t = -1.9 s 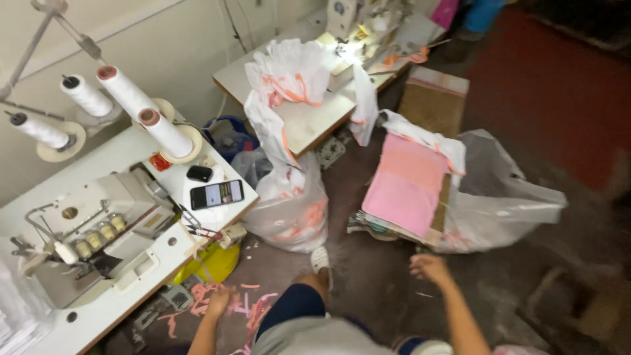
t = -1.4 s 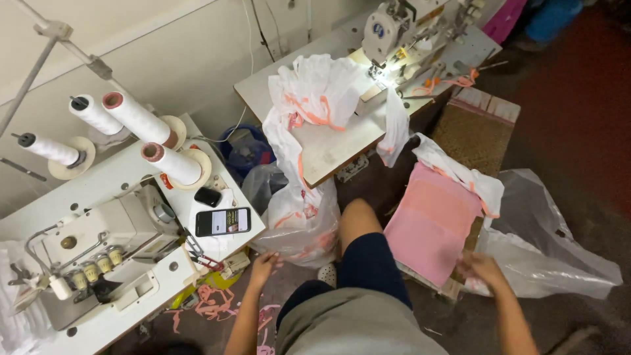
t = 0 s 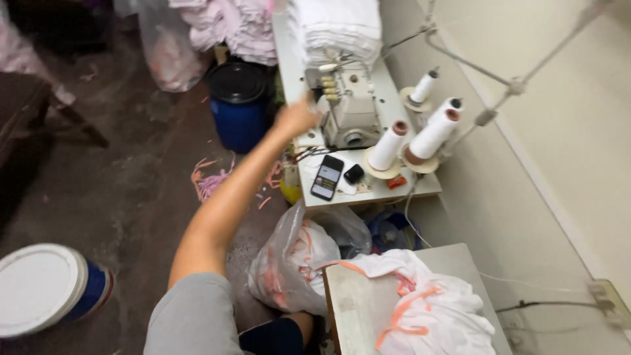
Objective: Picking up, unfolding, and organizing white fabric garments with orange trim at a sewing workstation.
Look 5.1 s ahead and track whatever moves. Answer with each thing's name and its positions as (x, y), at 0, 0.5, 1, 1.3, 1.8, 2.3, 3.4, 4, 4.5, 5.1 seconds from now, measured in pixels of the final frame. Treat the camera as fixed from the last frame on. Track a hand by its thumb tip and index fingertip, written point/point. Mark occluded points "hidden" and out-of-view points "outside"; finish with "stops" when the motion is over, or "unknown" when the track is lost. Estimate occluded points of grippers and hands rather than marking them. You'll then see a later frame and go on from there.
left hand: (320, 120)/(308, 111) outside outside outside outside outside outside outside outside outside

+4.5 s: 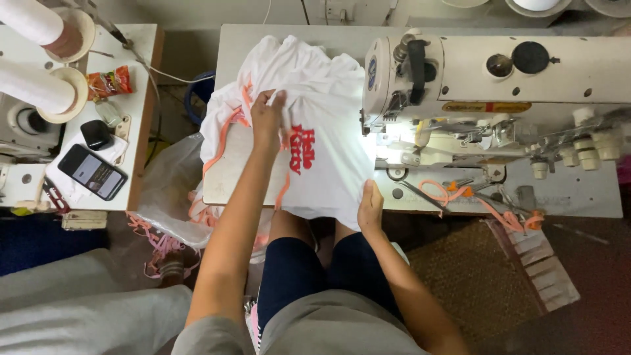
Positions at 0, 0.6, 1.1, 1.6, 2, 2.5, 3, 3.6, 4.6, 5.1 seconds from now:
white Hello Kitty garment with orange trim: (325, 158) (323, 188) (313, 157) (311, 133) (312, 121) (312, 126) (312, 126) (312, 126) (312, 126) hidden
white Hello Kitty garment with orange trim: hidden hidden hidden (388, 261) (375, 230) (374, 254) (373, 245) (351, 225) (347, 208) (342, 192)
left hand: (282, 95)/(278, 95) (285, 183)/(281, 188) (282, 142)/(277, 148) (284, 103)/(278, 109) (287, 95)/(276, 91) (359, 185)/(357, 189) (333, 173)/(326, 166) (333, 142)/(323, 140) (337, 145)/(331, 141) (340, 103)/(331, 100)
right hand: (371, 183)/(359, 193) (375, 202)/(361, 210) (368, 223)/(364, 247) (373, 180)/(370, 200) (370, 190)/(357, 198) (403, 276)/(394, 266) (432, 291)/(419, 288) (392, 273)/(390, 265) (376, 204)/(369, 214) (371, 190)/(364, 205)

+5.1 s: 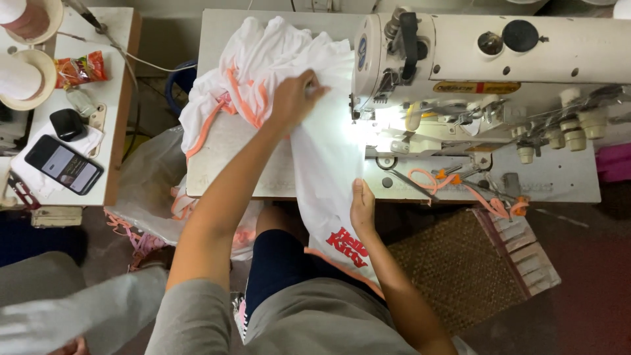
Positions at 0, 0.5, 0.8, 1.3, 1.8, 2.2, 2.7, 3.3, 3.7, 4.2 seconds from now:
white Hello Kitty garment with orange trim: (330, 182) (333, 182) (329, 189) (328, 170) (321, 148) (319, 149) (314, 139) (313, 113) (297, 111) (300, 107)
white Hello Kitty garment with orange trim: hidden hidden hidden hidden hidden hidden (400, 281) (378, 221) (408, 232) (352, 231)
bunch of white garments with orange trim: (251, 69) (251, 69) (251, 69) (251, 69) (251, 69) (251, 69) (251, 69) (251, 69) (247, 89) (253, 82)
left hand: (327, 91)/(317, 88) (324, 153)/(291, 127) (294, 162)/(290, 164) (297, 110)/(291, 119) (292, 62)/(280, 83) (281, 178)/(277, 172) (273, 127)/(269, 130) (308, 100)/(302, 93) (252, 124)/(230, 108) (331, 178)/(340, 184)
right hand: (360, 180)/(352, 195) (359, 161)/(348, 166) (363, 169)/(349, 172) (360, 195)/(350, 196) (358, 169)/(357, 186) (357, 171)/(347, 170) (366, 209)/(357, 229) (398, 216)/(395, 220) (443, 237)/(443, 230) (359, 224)/(361, 213)

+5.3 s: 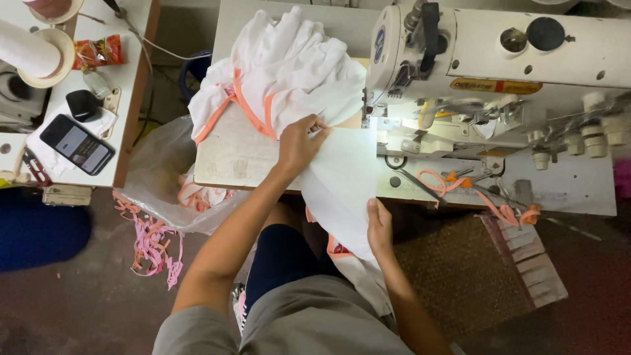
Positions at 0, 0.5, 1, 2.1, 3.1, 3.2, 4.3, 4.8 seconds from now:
white Hello Kitty garment with orange trim: (343, 192) (337, 173) (334, 177) (329, 153) (320, 141) (321, 136) (311, 104) (302, 113)
white Hello Kitty garment with orange trim: hidden hidden hidden hidden hidden hidden (364, 205) (344, 202)
bunch of white garments with orange trim: (271, 64) (271, 64) (271, 64) (271, 64) (271, 64) (271, 64) (232, 88) (230, 103)
left hand: (329, 133)/(325, 128) (334, 88)/(327, 85) (320, 91)/(296, 76) (303, 70)/(294, 82) (282, 133)/(279, 140) (282, 123)/(279, 129) (261, 94)/(234, 83) (264, 150)/(257, 135)
right hand: (374, 203)/(364, 202) (370, 196)/(358, 209) (367, 168)/(359, 178) (369, 188)/(363, 199) (371, 216)/(362, 235) (371, 213)/(362, 232) unknown

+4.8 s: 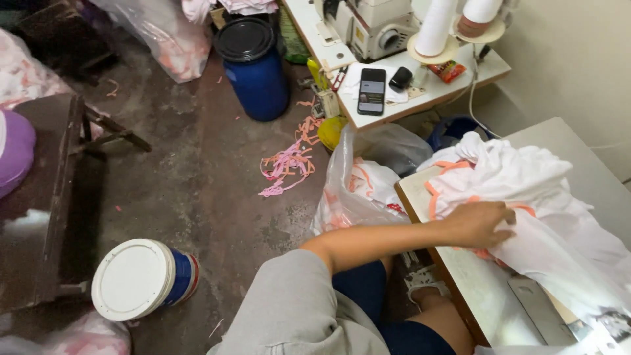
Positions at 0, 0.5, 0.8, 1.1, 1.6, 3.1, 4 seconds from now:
white Hello Kitty garment with orange trim: (552, 247) (561, 261) (561, 261) (561, 261) (561, 261) hidden hidden
white Hello Kitty garment with orange trim: (507, 337) (493, 313) outside (469, 341) (504, 349) (560, 319) (540, 305)
left hand: (507, 235)/(511, 220) (546, 269)/(531, 297) (491, 305)/(494, 303) (522, 306)/(526, 296) (554, 285)/(551, 284) outside (568, 251)/(550, 250)

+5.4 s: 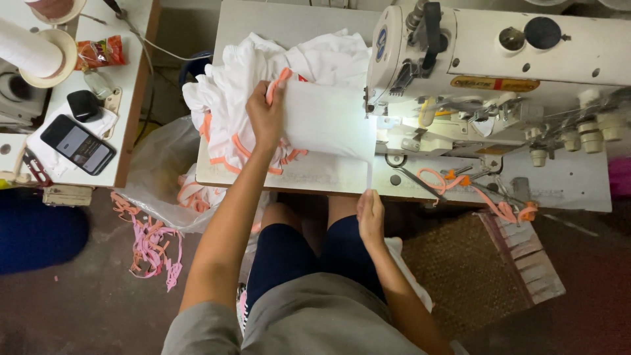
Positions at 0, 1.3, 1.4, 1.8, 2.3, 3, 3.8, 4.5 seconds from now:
white Hello Kitty garment with orange trim: (325, 120) (320, 84) (320, 84) (320, 84) (320, 84) (320, 84) hidden hidden
white Hello Kitty garment with orange trim: (409, 276) (356, 222) (357, 225) (340, 187) (340, 181) (343, 177) (335, 162) (329, 174)
left hand: (281, 84)/(279, 94) (367, 195)/(360, 186) (374, 191)/(361, 180) (329, 102)/(326, 109) (327, 112)/(322, 115) (334, 111)/(328, 108) (334, 62)/(317, 51) (292, 123)/(284, 120)
right hand: (372, 190)/(360, 207) (375, 195)/(373, 190) (385, 176)/(384, 172) (392, 165)/(390, 163) (376, 185)/(373, 187) (371, 178)/(365, 193) (368, 161)/(361, 177) (368, 192)/(358, 193)

